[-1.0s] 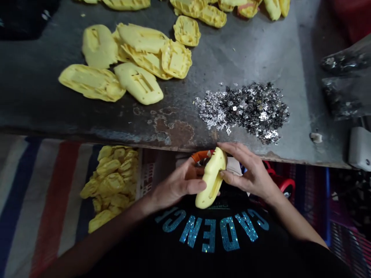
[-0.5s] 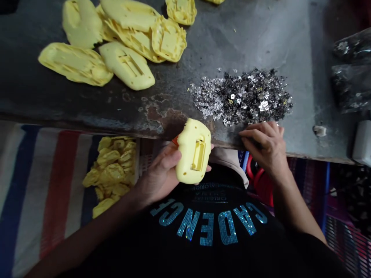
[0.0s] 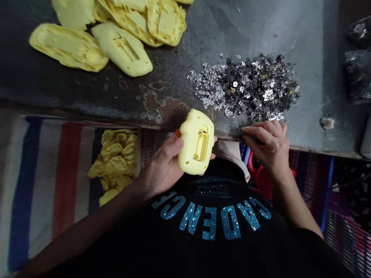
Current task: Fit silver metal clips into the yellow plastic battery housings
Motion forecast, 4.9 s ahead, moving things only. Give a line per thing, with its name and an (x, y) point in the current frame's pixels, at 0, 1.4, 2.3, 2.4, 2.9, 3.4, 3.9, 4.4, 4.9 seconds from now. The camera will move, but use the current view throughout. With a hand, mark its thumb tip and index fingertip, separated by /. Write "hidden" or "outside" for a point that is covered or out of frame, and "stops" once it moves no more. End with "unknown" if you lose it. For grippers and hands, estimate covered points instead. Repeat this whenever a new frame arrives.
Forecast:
yellow plastic battery housing: (197, 142) (211, 161) (213, 158) (212, 158) (150, 141) hidden hidden hidden hidden
yellow plastic battery housing: (123, 49) (123, 49) (123, 49) (123, 49) (123, 49) (122, 48) (108, 51) (187, 165) (212, 148)
left hand: (183, 136)/(206, 123) (196, 150)/(226, 133) (211, 174)/(215, 132) (209, 177)/(212, 133) (139, 159)/(156, 144) unknown
right hand: (244, 133)/(241, 131) (227, 155)/(221, 157) (216, 156)/(214, 125) (213, 154)/(211, 124) (150, 132)/(134, 104) (144, 74)/(152, 53) (147, 74)/(145, 69) (214, 160)/(208, 155) (263, 127)/(262, 125)

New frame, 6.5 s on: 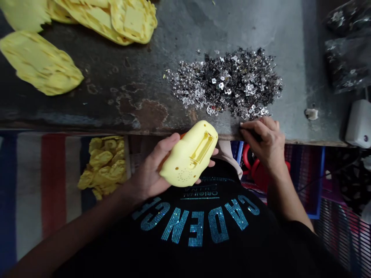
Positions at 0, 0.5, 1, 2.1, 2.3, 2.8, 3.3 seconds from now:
yellow plastic battery housing: (190, 154) (190, 163) (173, 175) (184, 172) (178, 178) (182, 178) (183, 177)
small silver metal clip: (242, 124) (226, 137) (214, 141) (217, 146) (218, 143) (213, 146) (213, 145)
left hand: (179, 130)/(210, 139) (190, 139)/(219, 135) (180, 139)/(219, 143) (185, 136)/(213, 134) (183, 138)/(220, 138) (186, 140)/(222, 139) (185, 139)/(222, 144)
right hand: (243, 127)/(240, 127) (229, 142)/(226, 142) (220, 145)/(215, 147) (225, 149)/(213, 150) (227, 144)/(213, 145) (227, 148)/(212, 149) (225, 145)/(210, 146)

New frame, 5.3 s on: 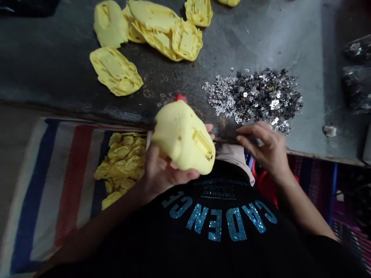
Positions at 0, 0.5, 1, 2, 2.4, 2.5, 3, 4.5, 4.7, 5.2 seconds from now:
yellow plastic battery housing: (184, 137) (198, 144) (204, 148) (208, 149) (209, 150) (209, 151) (207, 149) (210, 149) (212, 148) (216, 152)
small silver metal clip: hidden hidden hidden hidden hidden hidden hidden hidden (248, 131) (235, 143)
left hand: (192, 165)/(186, 115) (186, 142)/(204, 121) (194, 143)/(210, 127) (196, 143)/(214, 125) (198, 139)/(219, 137) (197, 138)/(219, 137) (194, 140)/(215, 137) (199, 140)/(216, 132) (201, 140)/(216, 133) (203, 137)/(228, 134)
right hand: (235, 138)/(234, 138) (248, 124)/(248, 126) (240, 127)/(239, 128) (246, 136)/(240, 134) (239, 135)/(238, 135) (240, 135)/(238, 135) (255, 125)/(251, 120) (250, 130)/(244, 127) (251, 132)/(248, 130) (240, 144)/(237, 145)

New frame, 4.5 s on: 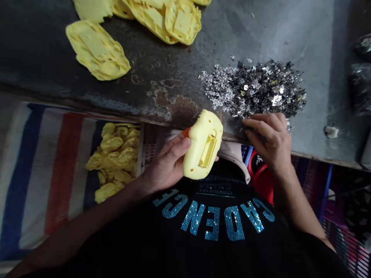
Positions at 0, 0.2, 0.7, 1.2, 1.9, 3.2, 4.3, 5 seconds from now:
yellow plastic battery housing: (203, 145) (206, 144) (210, 149) (210, 156) (213, 158) (233, 170) (215, 163) (216, 164)
small silver metal clip: hidden (246, 127) (231, 140) (224, 147) (223, 150) hidden (226, 155) (224, 158)
left hand: (191, 135)/(212, 127) (193, 135)/(212, 128) (196, 132)/(224, 130) (199, 140)/(231, 136) (199, 140)/(234, 141) (236, 187)/(236, 166) (207, 141)/(233, 145) (208, 143)/(234, 148)
right hand: (248, 127)/(242, 123) (249, 129)/(246, 127) (237, 141)/(233, 143) (230, 151)/(221, 151) (228, 154)/(219, 157) (234, 165)/(248, 140) (226, 155)/(231, 152) (219, 156)/(230, 142)

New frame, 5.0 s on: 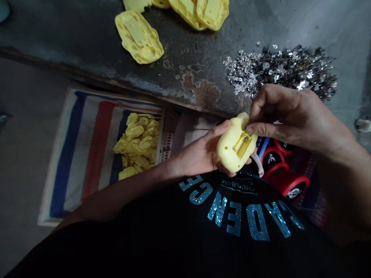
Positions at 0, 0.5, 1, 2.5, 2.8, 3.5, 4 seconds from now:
yellow plastic battery housing: (237, 143) (231, 139) (237, 144) (119, 140) hidden hidden hidden
yellow plastic battery housing: (139, 37) (139, 37) (139, 37) (136, 38) (132, 42) (235, 140) (229, 138)
left hand: (234, 117)/(255, 131) (226, 115)/(252, 126) (236, 121)/(257, 124) (120, 140)/(125, 136) unknown
right hand: (243, 132)/(254, 121) (251, 129)/(245, 128) (255, 142)/(242, 136) (163, 75)/(157, 61) (152, 67)/(160, 75) (287, 124)/(282, 125) (279, 116)/(279, 116)

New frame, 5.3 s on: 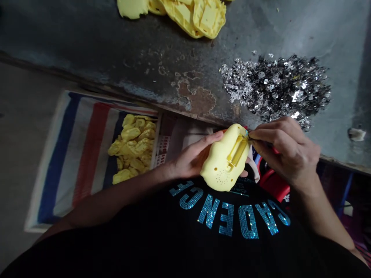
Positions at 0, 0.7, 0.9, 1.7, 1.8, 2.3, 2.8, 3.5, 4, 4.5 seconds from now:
yellow plastic battery housing: (226, 158) (228, 159) (228, 159) (227, 157) (229, 157) (223, 163) (199, 126) (215, 123) (220, 135) (227, 145)
small silver metal clip: hidden hidden hidden hidden hidden hidden hidden hidden (254, 127) (241, 138)
left hand: (230, 132)/(250, 142) (228, 131)/(252, 141) (228, 131)/(253, 142) (227, 155)/(243, 140) (232, 168)/(238, 141) unknown
right hand: (250, 143)/(243, 140) (250, 145)/(245, 140) (253, 144)/(247, 142) (240, 147)/(245, 136) (241, 147)/(247, 137) (229, 144)/(232, 138) (234, 135)/(233, 131) (260, 111)/(259, 112) (258, 127)/(256, 128) (244, 144)/(240, 143)

